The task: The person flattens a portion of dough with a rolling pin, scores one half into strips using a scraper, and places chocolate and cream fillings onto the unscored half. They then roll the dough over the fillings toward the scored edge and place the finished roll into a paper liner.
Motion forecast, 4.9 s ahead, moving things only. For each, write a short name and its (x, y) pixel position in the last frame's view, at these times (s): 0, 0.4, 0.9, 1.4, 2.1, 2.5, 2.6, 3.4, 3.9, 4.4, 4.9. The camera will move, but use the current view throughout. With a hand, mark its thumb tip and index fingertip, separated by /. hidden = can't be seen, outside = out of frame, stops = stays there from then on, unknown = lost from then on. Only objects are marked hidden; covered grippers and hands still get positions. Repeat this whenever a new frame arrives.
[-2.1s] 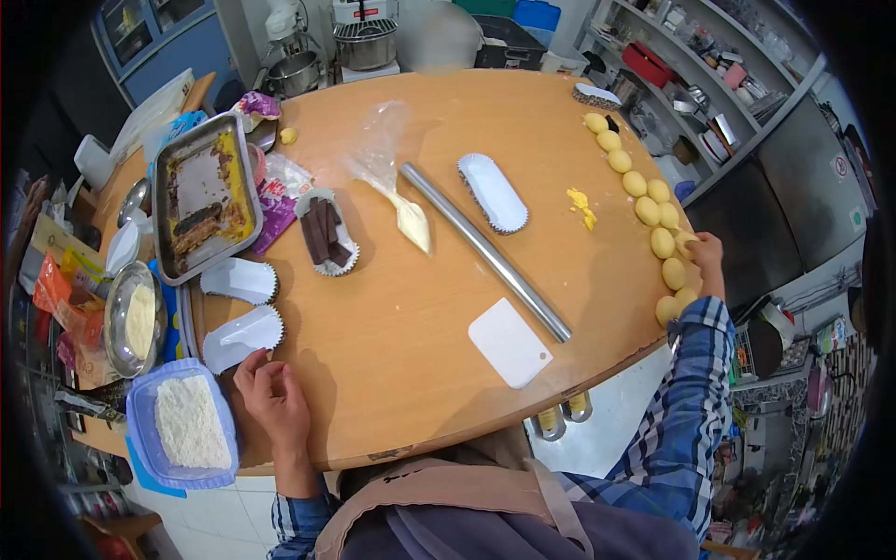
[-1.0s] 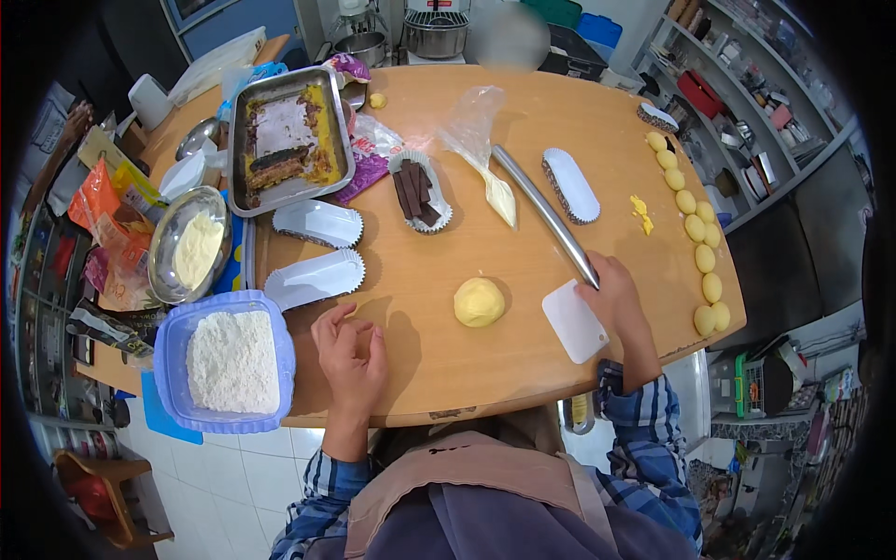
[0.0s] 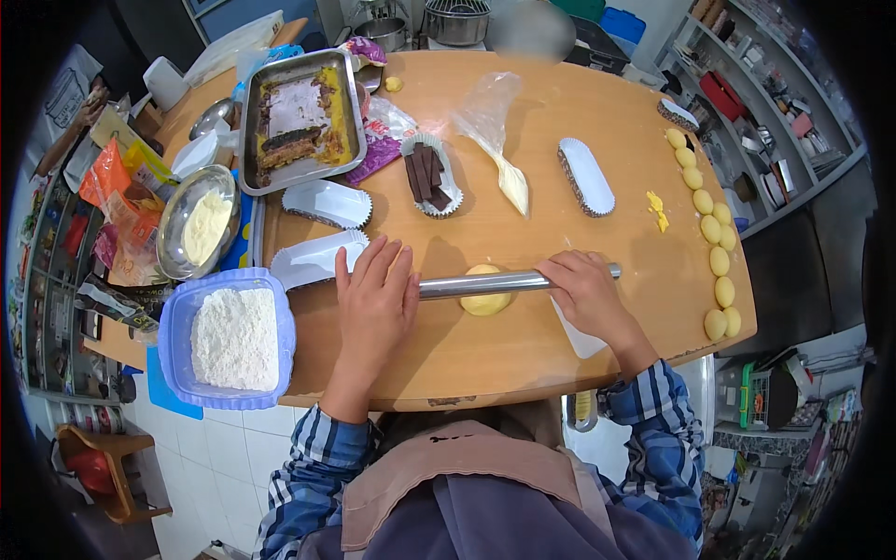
yellow dough portion: (484, 290) (485, 288) (486, 308) (486, 313) (485, 308) (486, 298) (485, 301) (486, 302) (488, 302) (487, 307) (503, 338)
steel rolling pin: (484, 283) (483, 288) (482, 319) (484, 359) (482, 290) (479, 258) (479, 257) (661, 246) (648, 245) (631, 259) (631, 259)
left hand: (411, 277)/(406, 253) (424, 284)/(418, 264) (411, 340)/(416, 309) (419, 373)/(415, 348) (429, 295)/(414, 251) (423, 238)/(403, 201) (421, 238)/(402, 202) (466, 283)/(461, 264) (480, 274)/(474, 256) (485, 274)/(479, 264) (481, 340)/(485, 323)
right hand: (553, 287)/(541, 268) (537, 273)/(540, 247) (540, 336)/(553, 294) (548, 371)/(555, 346) (545, 288)/(548, 256) (531, 232)/(551, 242) (529, 224)/(551, 244) (664, 315)/(660, 333) (651, 306)/(664, 303) (580, 293)/(598, 263) (526, 342)/(520, 326)

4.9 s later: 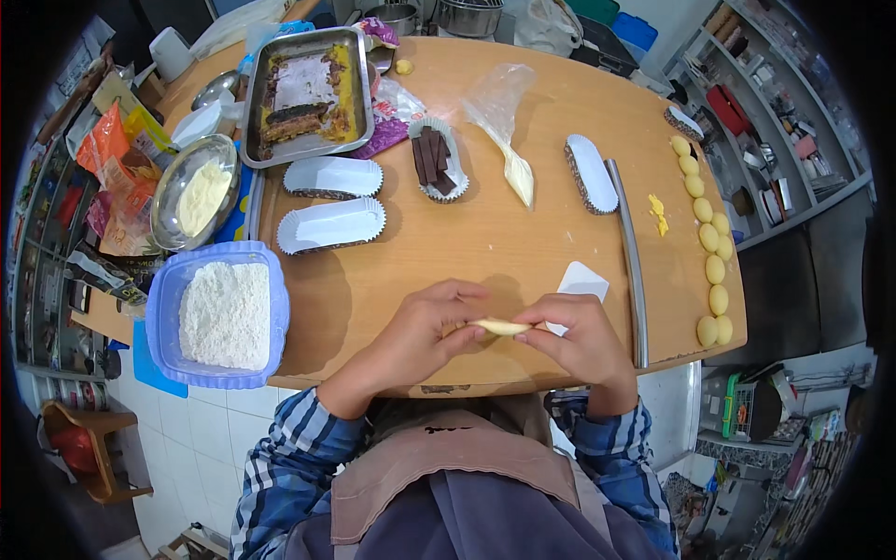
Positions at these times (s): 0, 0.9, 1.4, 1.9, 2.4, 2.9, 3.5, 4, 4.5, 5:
yellow dough portion: (500, 326) (476, 290) (476, 290) (478, 292) (476, 289) (475, 285) stops
left hand: (478, 327)/(483, 311) (443, 356)/(448, 340) (460, 258)/(456, 254) (466, 270)/(461, 246) (441, 254)/(447, 256) (447, 251)/(448, 243) (450, 250)/(443, 243) (444, 247)/(440, 239) (442, 245)/(434, 235) (438, 316)/(447, 293)
right hand: (523, 332)/(518, 315) (515, 341)/(511, 323) (484, 257)/(496, 254) (486, 254)/(493, 237) (498, 250)/(488, 249) (496, 244)/(485, 239) (498, 243)/(499, 237) (472, 243)/(493, 232) (492, 231)/(512, 220) (524, 310)/(505, 288)

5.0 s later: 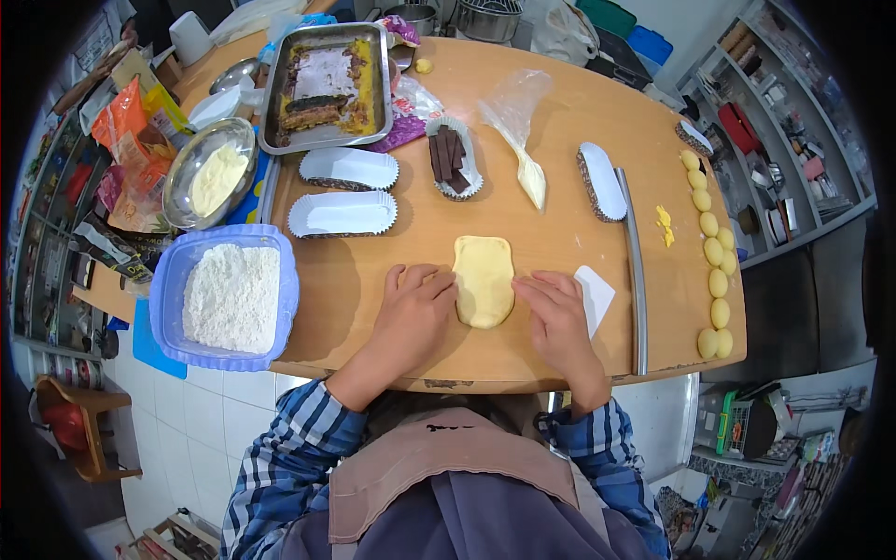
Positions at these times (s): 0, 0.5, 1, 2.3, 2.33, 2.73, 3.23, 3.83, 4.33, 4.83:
yellow dough portion: (483, 281) (482, 281) (482, 289) (483, 293) (483, 293) (483, 296) (483, 300) stops
left hand: (444, 312)/(454, 291) (466, 330)/(471, 316) (459, 348)/(465, 336) (465, 364)/(477, 348) (466, 366)/(476, 351) (466, 373)/(473, 363) (463, 383)/(471, 369) (464, 378)/(465, 339) (452, 389)/(457, 363) (457, 389)/(460, 367)
right hand: (529, 312)/(512, 289) (500, 329)/(497, 316) (499, 349)/(500, 335) (502, 359)/(499, 343) (502, 361)/(499, 346) (494, 374)/(497, 357) (495, 379)/(492, 359) (483, 380)/(480, 359) (469, 391)/(464, 368) (493, 400)/(486, 376)

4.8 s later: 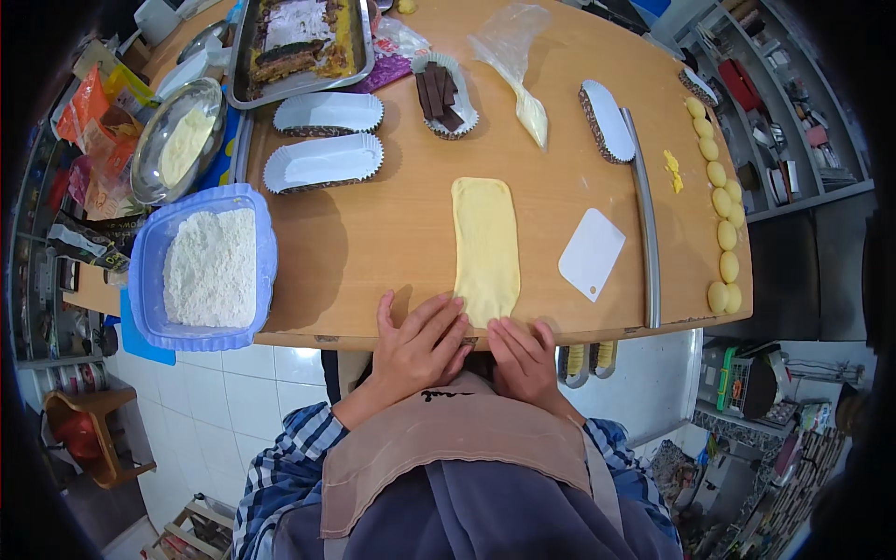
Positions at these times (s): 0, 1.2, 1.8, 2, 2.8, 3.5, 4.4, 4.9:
left hand: (461, 346)/(462, 322) (466, 346)/(460, 321) (462, 344)/(453, 331) (452, 341)/(446, 330) (469, 349)/(468, 330) (472, 356)/(479, 335) (480, 285)/(465, 232) (472, 237)/(457, 193)
right hand: (500, 356)/(492, 331) (535, 345)/(536, 311) (493, 359)/(492, 324) (485, 363)/(482, 328) (573, 280)/(598, 257) (566, 282)/(603, 232) (558, 279)/(598, 235) (592, 265)/(609, 245)

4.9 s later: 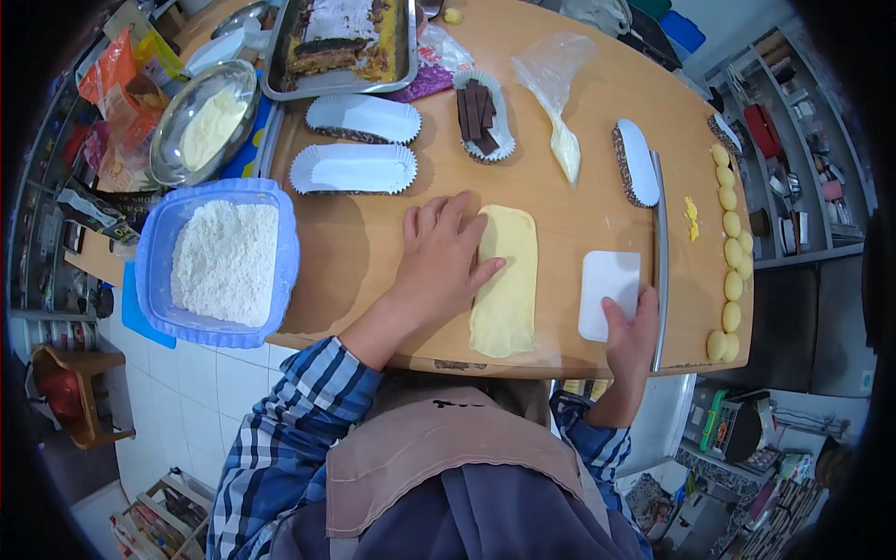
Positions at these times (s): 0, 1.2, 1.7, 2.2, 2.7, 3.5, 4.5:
white plastic dough scraper: (609, 295) (505, 323) (502, 325) (492, 317) (497, 320) (497, 322) (517, 337)
left hand: (493, 263)/(484, 218) (460, 330)/(476, 311) (460, 331)/(476, 311) (461, 332)/(474, 312) (460, 333)/(476, 313) (463, 331)/(474, 313) (467, 339)/(467, 327)
right hand: (603, 304)/(622, 286) (510, 344)/(544, 280) (504, 347)/(533, 285) (480, 349)/(514, 285) (492, 350)/(523, 286) (495, 342)/(526, 279) (517, 343)/(565, 282)

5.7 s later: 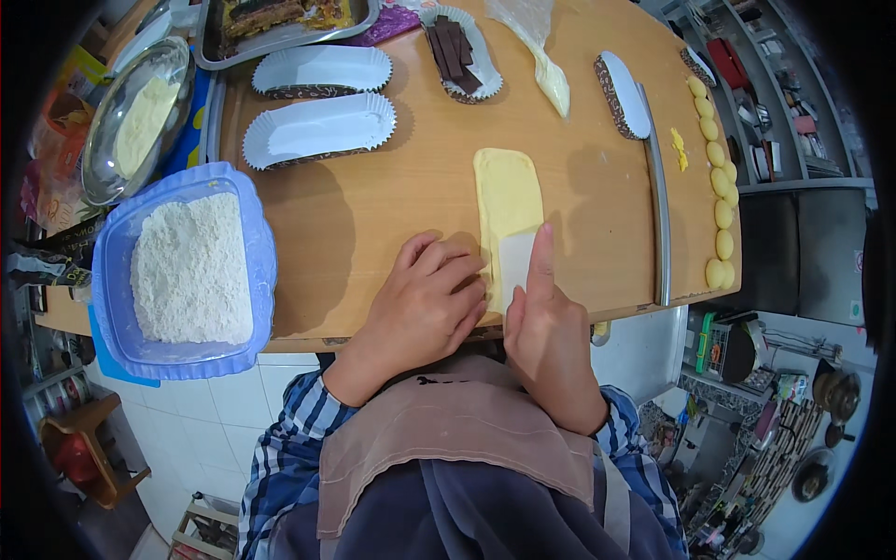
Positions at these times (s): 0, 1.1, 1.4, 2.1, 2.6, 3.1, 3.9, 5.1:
white plastic dough scraper: (521, 283) (539, 289) (534, 290) (527, 282) (525, 279) (544, 290) stops
right hand: (513, 302)/(551, 225) (538, 295)/(584, 226) (535, 297)/(569, 230) (529, 294)/(558, 222) (519, 299)/(556, 220) (542, 294)/(582, 225) (534, 296)/(564, 229) (540, 296)/(563, 233)

